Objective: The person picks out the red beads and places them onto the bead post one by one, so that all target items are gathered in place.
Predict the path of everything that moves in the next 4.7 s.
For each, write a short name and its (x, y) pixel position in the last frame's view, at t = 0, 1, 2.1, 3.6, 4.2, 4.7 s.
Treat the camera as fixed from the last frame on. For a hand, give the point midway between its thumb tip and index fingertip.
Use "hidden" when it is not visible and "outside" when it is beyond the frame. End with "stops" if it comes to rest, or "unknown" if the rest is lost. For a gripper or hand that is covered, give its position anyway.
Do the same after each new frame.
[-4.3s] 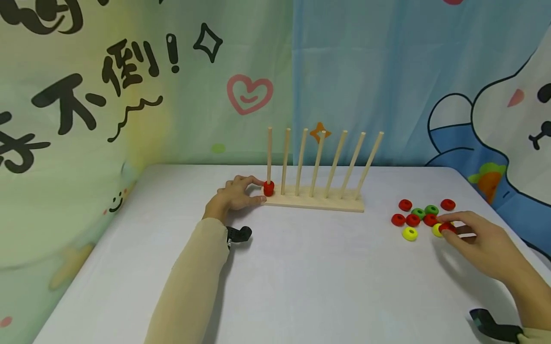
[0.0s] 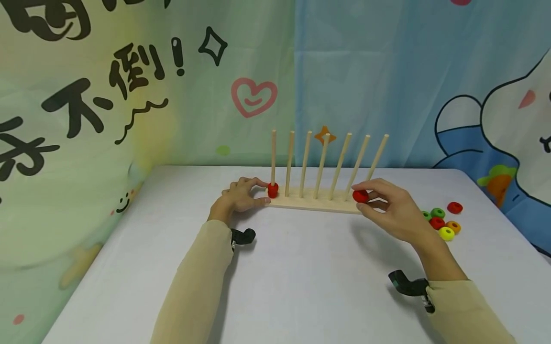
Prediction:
red bead: (361, 196) (344, 184) (318, 162) (274, 129) (273, 182) (273, 182)
right hand: (360, 199) (344, 184) (317, 164) (277, 132) (276, 136) (278, 147)

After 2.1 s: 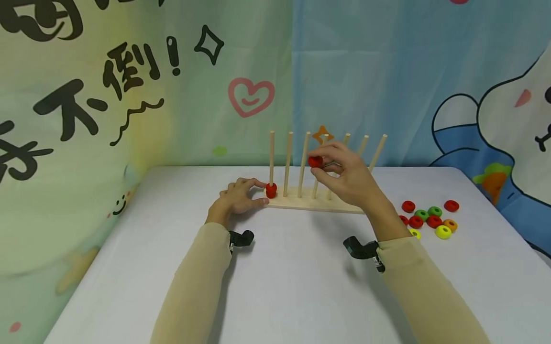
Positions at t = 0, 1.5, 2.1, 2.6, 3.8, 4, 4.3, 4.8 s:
red bead: (316, 161) (272, 129) (271, 181) stops
right hand: (316, 165) (276, 133) (275, 137) (277, 148) (315, 182) (322, 186) (334, 191) (355, 196)

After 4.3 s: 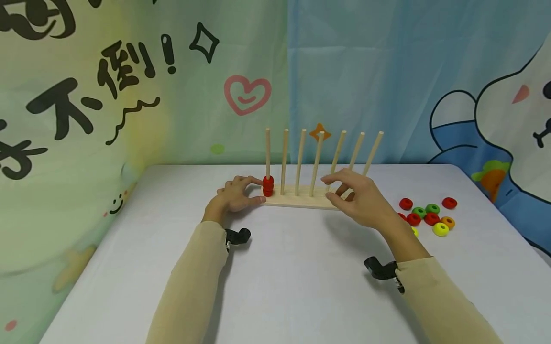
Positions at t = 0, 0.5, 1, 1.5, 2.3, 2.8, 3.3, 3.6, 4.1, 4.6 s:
red bead: (402, 217) (402, 217) (402, 217) (402, 217) (402, 217) (402, 217) (392, 221) (391, 221) (390, 215) (394, 212)
right hand: (330, 189) (351, 194) (369, 196) (381, 200) (396, 203) (396, 209) (392, 213) (391, 218) (391, 214) (387, 211)

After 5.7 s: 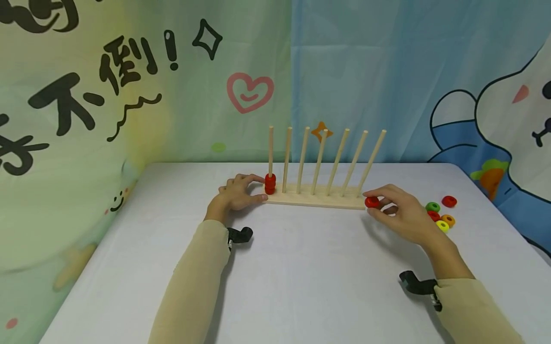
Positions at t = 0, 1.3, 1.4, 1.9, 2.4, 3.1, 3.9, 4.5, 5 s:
red bead: (372, 202) (339, 184) (335, 182) (322, 179) (316, 168) (296, 159) (281, 137) (275, 125) (271, 171)
right hand: (370, 203) (336, 187) (333, 185) (321, 182) (314, 172) (294, 163) (282, 140) (276, 127) (274, 129)

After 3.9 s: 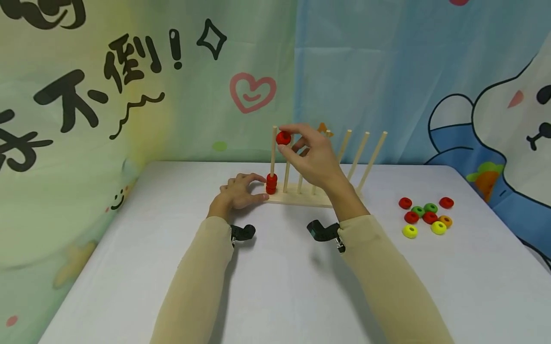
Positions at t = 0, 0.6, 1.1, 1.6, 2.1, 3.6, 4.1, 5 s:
red bead: (283, 138) (277, 125) (272, 171) stops
right hand: (286, 140) (280, 127) (278, 129) (293, 159) (310, 178) (379, 190) (394, 189) (406, 195)

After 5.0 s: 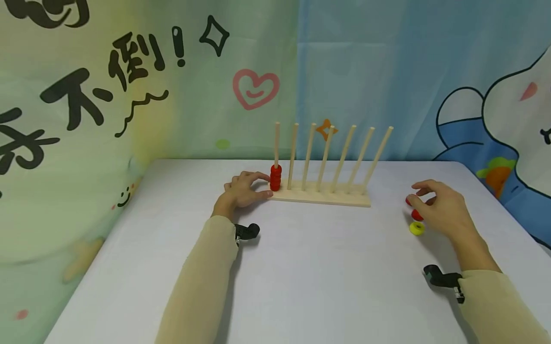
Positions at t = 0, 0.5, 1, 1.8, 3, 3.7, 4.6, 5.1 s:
red bead: (417, 215) (417, 215) (417, 215) (415, 212) (408, 193) (398, 191) (372, 179) (357, 176)
right hand: (412, 192) (417, 192) (417, 205) (411, 210) (405, 193) (392, 186) (369, 179) (354, 176)

